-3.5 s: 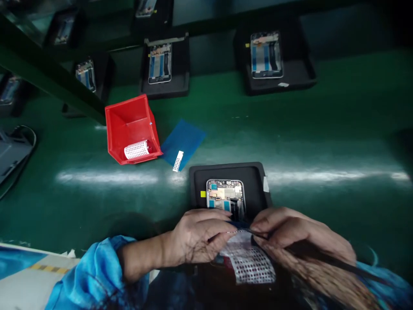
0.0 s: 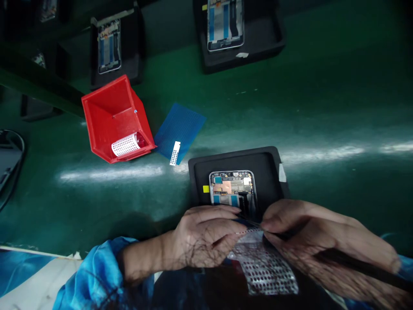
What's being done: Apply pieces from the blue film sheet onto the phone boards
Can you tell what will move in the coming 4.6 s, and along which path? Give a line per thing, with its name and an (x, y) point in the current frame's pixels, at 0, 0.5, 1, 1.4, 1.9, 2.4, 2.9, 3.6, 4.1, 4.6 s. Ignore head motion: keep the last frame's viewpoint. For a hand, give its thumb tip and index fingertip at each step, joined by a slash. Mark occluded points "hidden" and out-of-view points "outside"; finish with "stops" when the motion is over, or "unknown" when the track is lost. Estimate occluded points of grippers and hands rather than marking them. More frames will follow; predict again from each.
blue film with dotted sticker sheet: (263, 258) (263, 259) (271, 251) (269, 250) (270, 249) (270, 249) (269, 249) (261, 250) (262, 250) (266, 242)
black tweezers: (342, 257) (342, 257) (339, 184) (336, 183) (338, 187) (340, 188) (345, 188) (340, 259) (345, 246) (330, 181)
left hand: (240, 233)/(243, 235) (243, 234)/(244, 235) (242, 233)/(244, 234) (240, 233)/(244, 234) (242, 232)/(245, 233) (240, 234)/(246, 233) (238, 231)/(245, 232) (237, 224)/(238, 224) (237, 224)/(239, 225) (238, 225)/(241, 226)

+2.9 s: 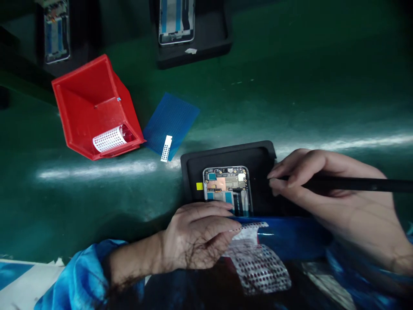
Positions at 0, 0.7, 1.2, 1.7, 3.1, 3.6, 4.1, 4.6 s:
blue film with dotted sticker sheet: (263, 248) (256, 249) (256, 249) (261, 242) (261, 242) (287, 239) (283, 258) (272, 244)
black tweezers: (342, 184) (337, 259) (347, 248) (327, 177) (324, 183) outside outside outside
black tray with phone board: (230, 188) (230, 188) (230, 188) (230, 188) (230, 188) (230, 188) (331, 79) outside
left hand: (232, 230)/(239, 231) (232, 223)/(232, 223) (231, 223)/(233, 224) (232, 224)/(236, 225) (231, 222)/(236, 225) (225, 207)/(220, 208) (225, 221)/(224, 221) (223, 212)/(221, 214)
right hand: (271, 182)/(298, 196) (278, 243)/(298, 268) (273, 227)/(311, 261) (250, 170)/(269, 179) (248, 172)/(265, 185) unknown

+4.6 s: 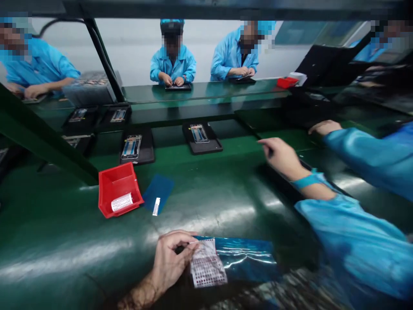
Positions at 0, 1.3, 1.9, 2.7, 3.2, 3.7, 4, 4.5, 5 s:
blue film with dotted sticker sheet: (229, 261) (229, 265) (224, 275) (226, 278) (226, 277) (225, 277) (227, 266) (229, 264) (228, 262)
black tweezers: (263, 142) hidden hidden (236, 240) (239, 242) (244, 244) (249, 220) stops
left hand: (199, 244)/(199, 248) (209, 262)/(209, 260) (207, 273)/(209, 264) (209, 276)/(209, 263) (208, 275)/(209, 264) (208, 272)/(210, 264) (207, 267)/(209, 262) (205, 270)/(210, 262) (205, 265)/(208, 262)

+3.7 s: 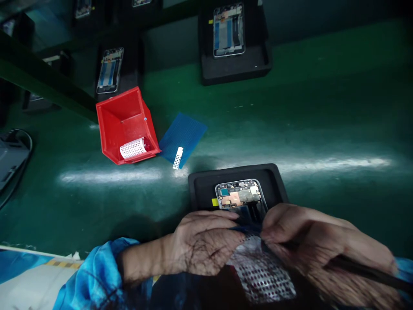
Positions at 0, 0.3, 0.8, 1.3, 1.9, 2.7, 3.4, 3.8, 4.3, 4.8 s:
blue film with dotted sticker sheet: (263, 265) (271, 256) (275, 254) (274, 254) (270, 252) (263, 257) (269, 250) (270, 252) stops
black tweezers: (339, 262) (360, 215) (362, 204) (355, 208) (366, 251) (345, 285) (350, 204) (343, 194) (343, 195) (344, 204)
left hand: (235, 247)/(240, 240) (236, 242)/(239, 239) (231, 244)/(242, 241) (233, 241)/(239, 240) (236, 234)/(240, 234) (235, 233)/(241, 234) (234, 235)/(241, 235) stops
right hand: (275, 246)/(304, 270) (283, 202)/(326, 219) (278, 193)/(312, 209) (276, 195)/(307, 213) (294, 229)/(346, 258) (297, 264)/(310, 288) (264, 202)/(298, 212) (264, 183)/(291, 197) (264, 183)/(288, 196) (264, 185)/(286, 204)

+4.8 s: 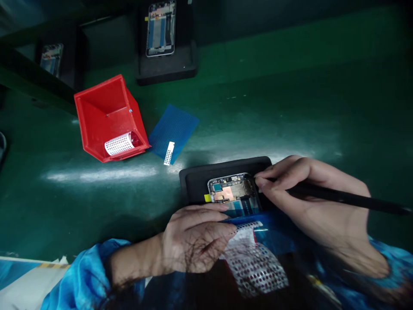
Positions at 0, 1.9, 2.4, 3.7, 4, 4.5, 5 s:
blue film with dotted sticker sheet: (262, 250) (305, 297) (256, 234) (245, 240) (255, 247) (264, 260) (262, 259)
black tweezers: (336, 196) hidden hidden hidden (348, 214) (338, 211) (334, 218)
black tray with phone board: (229, 197) (261, 163) (247, 37) stops
left hand: (225, 234)/(232, 233) (214, 245)/(209, 240) (227, 211)/(230, 217) (230, 213)/(231, 217) (231, 229)/(237, 233) (230, 241)/(241, 246) (235, 245)/(236, 240)
right hand: (256, 179)/(278, 198) (337, 160)/(331, 155) outside unknown

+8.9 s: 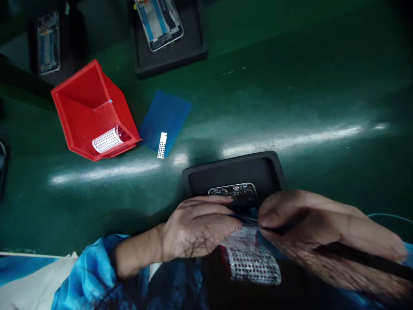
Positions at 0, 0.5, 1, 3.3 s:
blue film with dotted sticker sheet: (254, 251) (254, 251) (255, 249) (282, 248)
black tray with phone board: (235, 204) (235, 204) (235, 204) (281, 51)
left hand: (231, 230)/(237, 226) (229, 231)/(238, 227) (233, 228)/(239, 225) (224, 213)/(217, 212)
right hand: (264, 249)/(288, 243) (279, 237)/(287, 258) unknown

